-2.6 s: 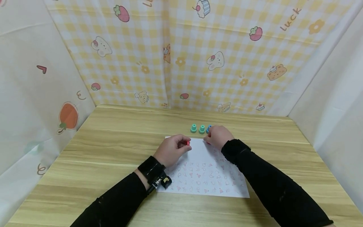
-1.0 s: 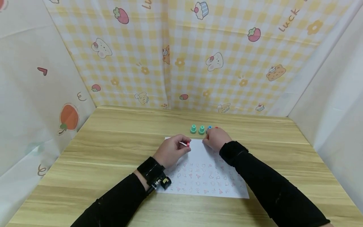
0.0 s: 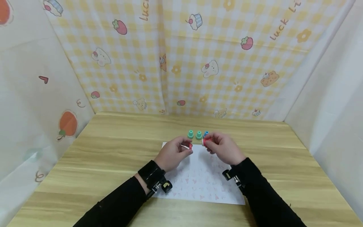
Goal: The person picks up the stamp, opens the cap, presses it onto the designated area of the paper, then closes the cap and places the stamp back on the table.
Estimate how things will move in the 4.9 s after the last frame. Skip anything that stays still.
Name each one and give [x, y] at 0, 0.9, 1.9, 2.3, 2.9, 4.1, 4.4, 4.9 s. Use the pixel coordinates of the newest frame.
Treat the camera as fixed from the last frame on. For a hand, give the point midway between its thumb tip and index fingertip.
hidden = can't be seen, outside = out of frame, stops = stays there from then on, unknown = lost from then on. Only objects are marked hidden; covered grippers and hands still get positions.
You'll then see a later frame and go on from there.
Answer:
red stamp: [206, 141] [198, 150] [196, 149] [217, 136] [232, 135] [233, 137] hidden hidden
left hand: [190, 148] [193, 152] [192, 150] [188, 144] [182, 147] [177, 147] unknown
right hand: [203, 143] [195, 152] [193, 151] [216, 137] [231, 133] [231, 134] [220, 132] [211, 134]

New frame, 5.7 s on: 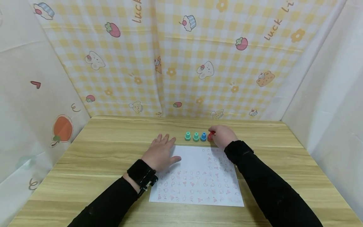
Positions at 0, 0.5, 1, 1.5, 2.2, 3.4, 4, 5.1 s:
red stamp: [210, 137] [210, 134] [203, 140] [194, 145] [190, 148] [191, 149] [191, 150] [196, 146]
left hand: [176, 149] [178, 148] [182, 147] [185, 147] [187, 148] [186, 153] stops
right hand: [209, 133] [208, 132] [202, 139] [194, 146] [189, 149] [185, 150] [185, 149] [193, 146]

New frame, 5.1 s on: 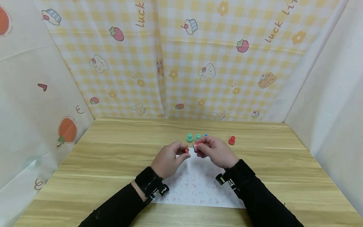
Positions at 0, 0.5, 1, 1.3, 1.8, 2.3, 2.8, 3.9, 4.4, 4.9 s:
red stamp: [197, 147] [202, 144] [204, 144] [207, 146] [206, 152] [205, 153] [205, 153] [205, 154] [205, 154] [208, 146]
right hand: [194, 147] [200, 143] [202, 143] [203, 146] [203, 151] [202, 155] [201, 156] [202, 157] [202, 157] [203, 148]

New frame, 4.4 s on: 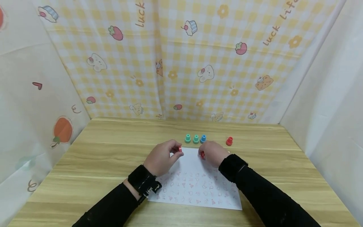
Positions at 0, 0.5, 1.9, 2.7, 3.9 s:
red stamp: [203, 155] [206, 147] [197, 153] stops
red stamp cap: [180, 149] [180, 150] [192, 153] stops
left hand: [181, 152] [181, 151] [193, 155] stops
right hand: [200, 158] [202, 148] [196, 155] stops

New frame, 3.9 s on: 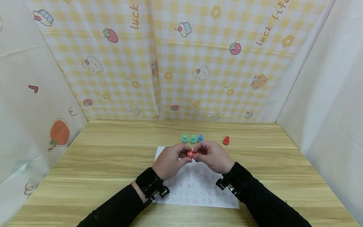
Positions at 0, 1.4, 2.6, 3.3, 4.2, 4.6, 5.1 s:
red stamp: [192, 154] [215, 140] [219, 139] [219, 140] hidden hidden hidden
left hand: [191, 157] [178, 154] unknown
right hand: [191, 157] [214, 140] [217, 137] [217, 139] [197, 138] [199, 136] [200, 135]

